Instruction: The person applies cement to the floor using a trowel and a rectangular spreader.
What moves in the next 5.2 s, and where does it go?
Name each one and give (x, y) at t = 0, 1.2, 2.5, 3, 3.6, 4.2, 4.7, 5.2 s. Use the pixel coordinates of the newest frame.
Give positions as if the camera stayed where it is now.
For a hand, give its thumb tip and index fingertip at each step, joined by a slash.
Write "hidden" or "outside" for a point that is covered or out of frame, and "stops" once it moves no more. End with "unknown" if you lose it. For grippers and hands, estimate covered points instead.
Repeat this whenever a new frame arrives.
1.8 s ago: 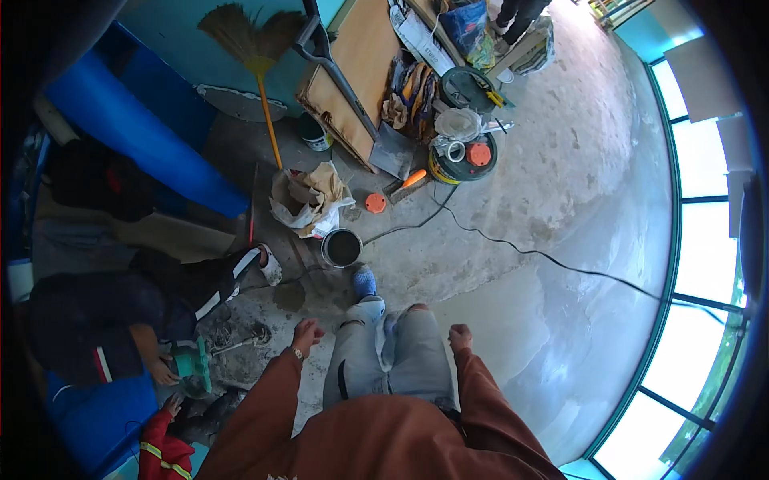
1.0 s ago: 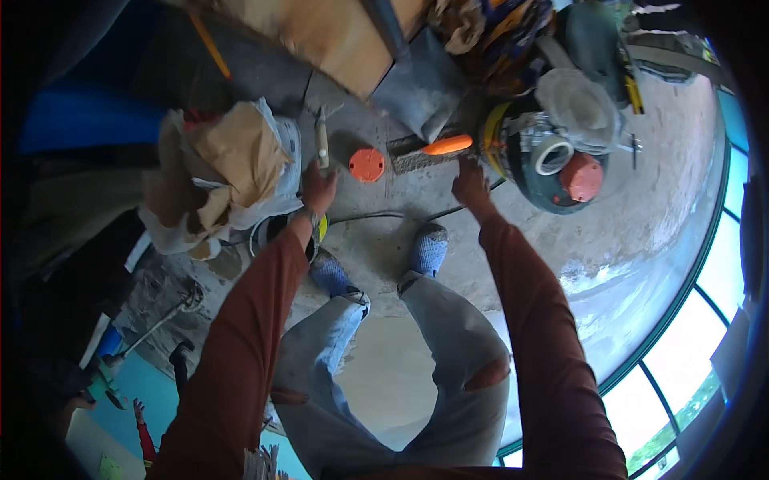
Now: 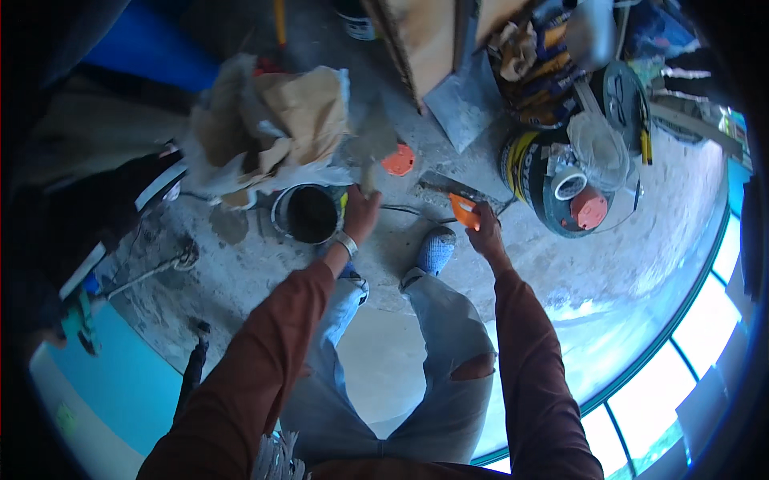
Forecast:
pointed masonry trowel: (373, 146) (183, 430) (96, 397) (104, 386) (89, 366) (86, 360) (78, 326) (82, 345)
rectangular spreader with orange handle: (460, 202) outside (110, 455) (100, 436) (79, 410) (78, 403) (90, 404) (85, 396)
left hand: (378, 189)/(361, 185) (221, 458)/(231, 443) (132, 424)/(133, 418) (114, 407)/(119, 405) (100, 388)/(103, 390) (98, 381)/(102, 382) (109, 382)/(113, 383) (103, 375)/(110, 377)
right hand: (469, 223)/(473, 206) (226, 429)/(231, 426) (102, 403)/(103, 391) (96, 378)/(96, 374) (81, 353)/(83, 351) (77, 348)/(80, 347) (81, 332)/(81, 324) (81, 347)/(82, 343)

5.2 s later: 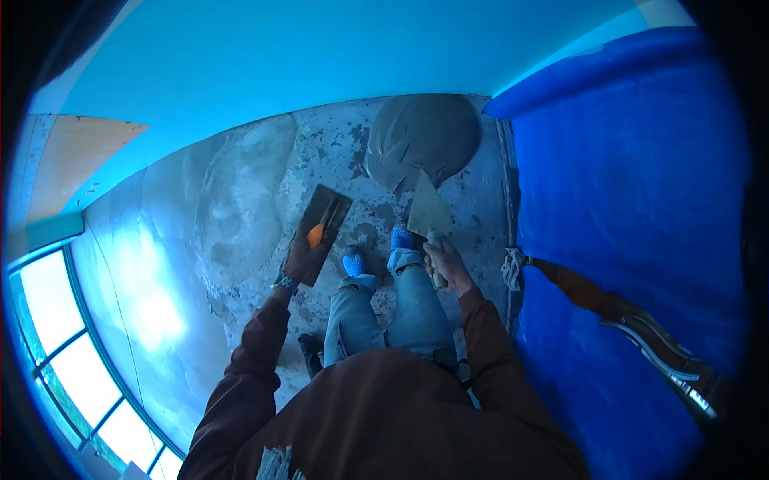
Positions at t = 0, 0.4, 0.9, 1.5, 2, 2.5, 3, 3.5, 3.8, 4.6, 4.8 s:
pointed masonry trowel: (429, 214) (383, 197) (361, 200) (345, 202) (348, 197) (331, 202) stops
rectangular spreader with orange handle: (317, 235) (332, 184) (317, 195) (312, 209) (278, 199) (280, 208) (306, 212) (293, 213) (300, 209) (284, 207) (294, 202)
left hand: (322, 233)/(305, 223) (346, 188)/(330, 180) (336, 197)/(320, 191) (322, 210)/(310, 205) (287, 197)/(274, 194) (295, 199)/(282, 195) (310, 206)/(298, 201) (305, 206)/(295, 201) (315, 202)/(303, 197) (300, 198)/(288, 196) (312, 197)/(300, 193)
right hand: (423, 239)/(424, 240) (392, 240)/(394, 235) (368, 239)/(367, 221) (337, 235)/(342, 215) (384, 223)/(381, 213) (373, 219)/(362, 205) (366, 218)/(357, 207) (368, 220)/(357, 205) (372, 218)/(360, 202) stops

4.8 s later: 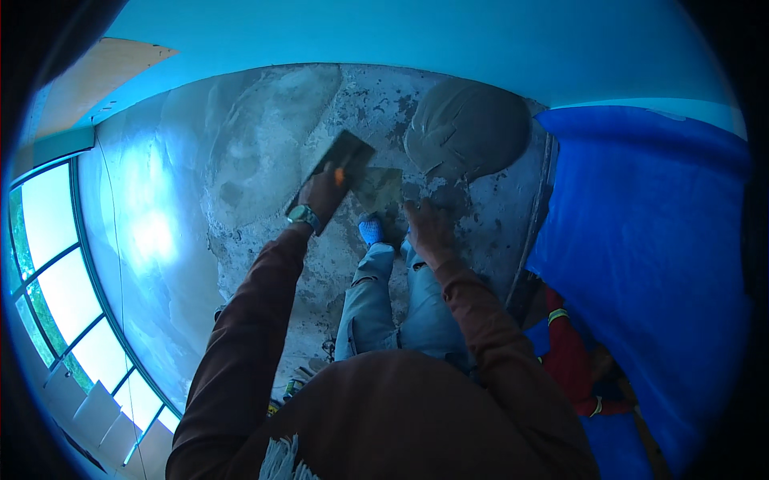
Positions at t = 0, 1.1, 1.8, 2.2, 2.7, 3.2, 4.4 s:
pointed masonry trowel: (380, 191) (376, 196) (371, 198) (380, 199) (378, 202) (375, 191) (349, 211)
rectangular spreader with orange handle: (333, 181) (335, 203) (282, 188) (318, 200) (315, 197) (316, 216) (314, 198)
left hand: (355, 181)/(342, 172) (350, 200)/(336, 191) (298, 184)/(286, 177) (322, 207)/(315, 197) (321, 199)/(310, 191) (307, 199)/(315, 203) (327, 214)/(323, 198)
right hand: (416, 219)/(409, 203) (406, 223)/(401, 203) (408, 230)/(405, 217) (410, 231)/(409, 220) (414, 237)/(409, 221) (392, 227)/(389, 231) (386, 234)/(387, 256)

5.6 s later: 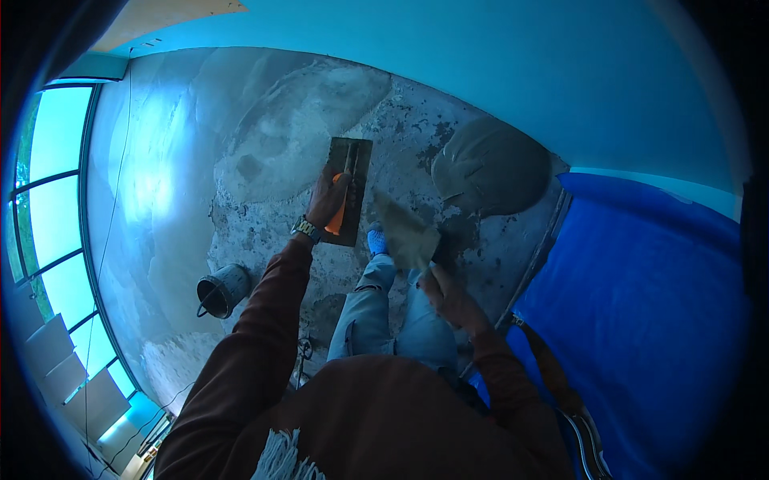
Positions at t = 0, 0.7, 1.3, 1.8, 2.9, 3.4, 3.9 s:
pointed masonry trowel: (408, 236) (401, 234) (437, 213) (438, 217) (413, 238) (419, 241) (428, 263)
rectangular spreader with orange handle: (344, 192) (350, 195) (344, 204) (326, 209) (352, 240) stops
left hand: (347, 172)/(337, 168) (362, 187)/(355, 180) (357, 202)/(347, 190) (340, 215)/(331, 200) (342, 245)/(351, 232) (344, 250)/(355, 237) (343, 250)/(353, 239)
right hand: (426, 275)/(436, 267) (425, 264)/(420, 275) (448, 240)/(444, 248) (443, 263)/(450, 253) (458, 259)/(454, 247) (464, 262)/(459, 252) (468, 281)/(464, 271)

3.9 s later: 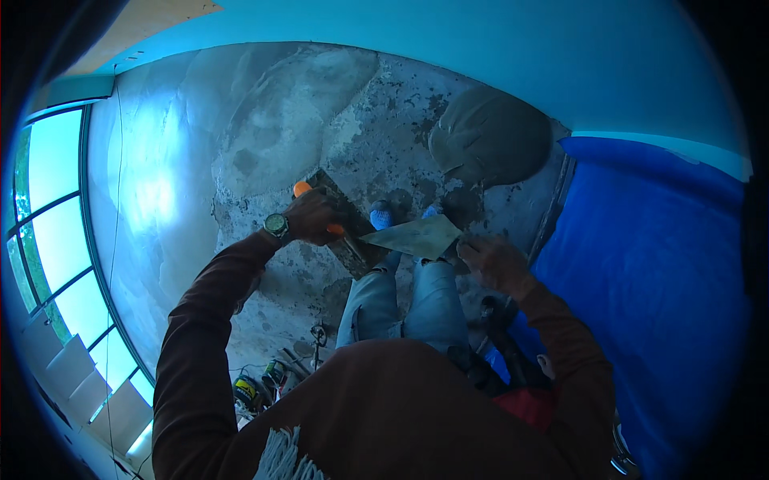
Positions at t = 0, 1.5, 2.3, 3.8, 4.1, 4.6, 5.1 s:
pointed masonry trowel: (423, 238) (412, 193) (442, 195) (459, 192) (423, 226) (474, 184) (434, 212)
rectangular spreader with orange handle: (341, 223) (387, 240) (362, 220) (340, 203) (351, 212) (346, 205) (334, 203)
left hand: (335, 232)/(344, 220) (375, 243)/(385, 233) (359, 225)/(364, 212) (353, 213)/(348, 195) (364, 218)/(355, 204) (360, 213)/(347, 204) (345, 209)/(339, 203)
right hand: (467, 253)/(461, 243) (454, 223)/(449, 211) (477, 232)/(481, 221) (480, 235)/(486, 225) (453, 261)/(459, 252) (476, 225)/(482, 222) (462, 245)/(466, 236)

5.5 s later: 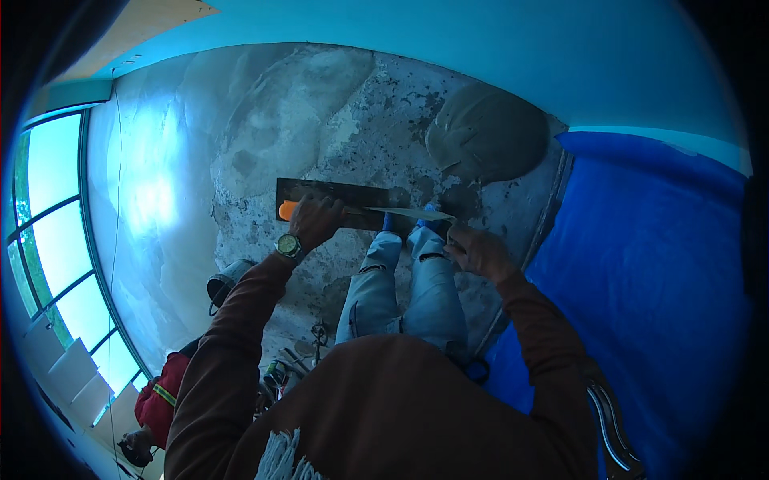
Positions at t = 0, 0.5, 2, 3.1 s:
pointed masonry trowel: (421, 214) (453, 181) (425, 211) (388, 208)
rectangular spreader with orange handle: (333, 204) (338, 203) (325, 169) (345, 222)
left hand: (341, 210)/(336, 205) (353, 201)/(339, 199) (324, 180)/(328, 171) (331, 211)/(340, 201)
right hand: (450, 246)/(455, 236) (453, 213)/(461, 212) (443, 249)/(442, 252) (408, 257)/(409, 242)

